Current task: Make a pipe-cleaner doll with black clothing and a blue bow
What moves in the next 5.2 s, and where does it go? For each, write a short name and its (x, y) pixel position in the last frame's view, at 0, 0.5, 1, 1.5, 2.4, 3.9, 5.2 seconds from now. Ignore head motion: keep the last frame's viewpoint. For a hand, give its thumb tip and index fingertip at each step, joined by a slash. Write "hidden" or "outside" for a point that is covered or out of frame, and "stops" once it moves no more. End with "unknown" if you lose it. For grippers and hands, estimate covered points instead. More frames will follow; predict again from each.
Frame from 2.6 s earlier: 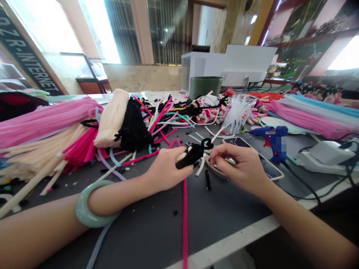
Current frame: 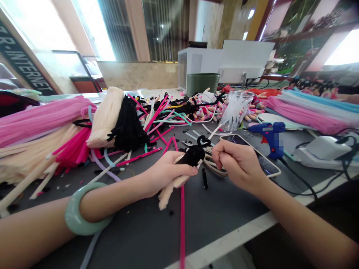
right hand: (222, 155)/(219, 165) (210, 155)/(216, 166) (204, 164)/(214, 164) (210, 152)/(213, 155) (257, 117)/(216, 117) (259, 115)/(229, 108) (224, 137)/(221, 141)

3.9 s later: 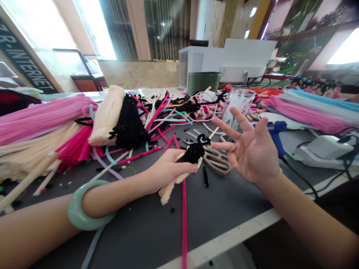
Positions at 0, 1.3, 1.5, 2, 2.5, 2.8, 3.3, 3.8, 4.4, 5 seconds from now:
cream and black pipe-cleaner doll: (185, 164) (185, 164) (185, 164) (185, 165) (185, 165) (185, 166) (186, 168) (188, 173) (189, 174) (191, 177)
left hand: (199, 167)/(192, 171) (198, 167)/(190, 170) (198, 167)/(190, 171) (199, 169)/(193, 171) (197, 171)/(193, 171) (196, 173)/(193, 171) (200, 174)/(197, 171) (193, 152)/(209, 169) (190, 147)/(205, 169) (192, 151)/(209, 167)
right hand: (261, 113)/(231, 106) (226, 135)/(223, 139) (210, 149)/(208, 146) (208, 154)/(203, 148) (208, 153)/(204, 149) (208, 155)/(205, 152) (209, 155)/(205, 153) (208, 153)/(205, 151) (209, 154)/(205, 153) (208, 155)/(204, 154)

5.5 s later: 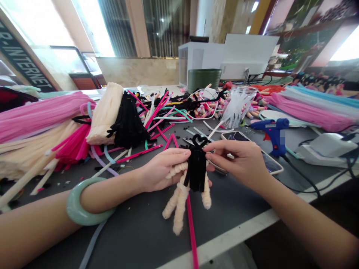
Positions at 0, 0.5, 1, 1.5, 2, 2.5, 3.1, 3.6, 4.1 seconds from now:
right hand: (209, 154)/(205, 153) (209, 155)/(206, 153) (209, 155)/(198, 147) (209, 156)/(198, 147) (208, 156)/(197, 149) (210, 156)/(200, 148) (209, 157)/(198, 152) (210, 156)/(204, 155) (209, 157)/(209, 157)

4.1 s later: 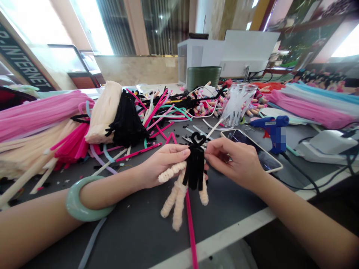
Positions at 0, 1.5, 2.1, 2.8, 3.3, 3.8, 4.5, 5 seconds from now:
right hand: (208, 155)/(208, 155) (208, 157)/(202, 150) (207, 158)/(203, 155) (207, 159)/(206, 154) (208, 165)/(205, 160) (208, 165)/(209, 160) (208, 156)/(210, 156) (209, 156)/(202, 156)

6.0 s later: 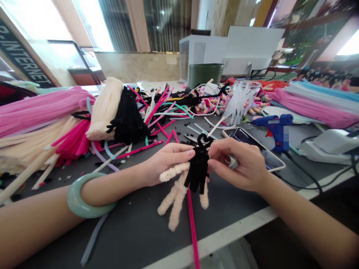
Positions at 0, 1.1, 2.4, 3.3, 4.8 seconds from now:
right hand: (210, 162)/(209, 157) (215, 148)/(218, 150) (221, 142)/(228, 150) (223, 138)/(229, 137) (209, 152)/(210, 159)

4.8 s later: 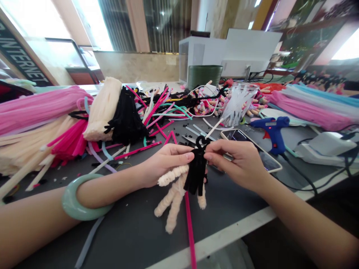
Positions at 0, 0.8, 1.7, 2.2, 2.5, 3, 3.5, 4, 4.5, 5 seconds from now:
left hand: (197, 157)/(208, 160) (197, 154)/(205, 160) (192, 150)/(205, 156) (192, 152)/(207, 152) (193, 152)/(207, 156) (193, 153)/(205, 157) (193, 154)/(205, 153) (194, 154)/(204, 153) (194, 155)/(202, 154) (193, 156)/(200, 155)
right hand: (207, 153)/(208, 160) (233, 149)/(245, 142) (252, 136)/(256, 135) (254, 136)/(258, 149) (258, 132)/(253, 136) (256, 133)/(254, 145) (261, 136)/(266, 155) (254, 138)/(251, 147) (257, 138)/(263, 157) (253, 137)/(250, 146)

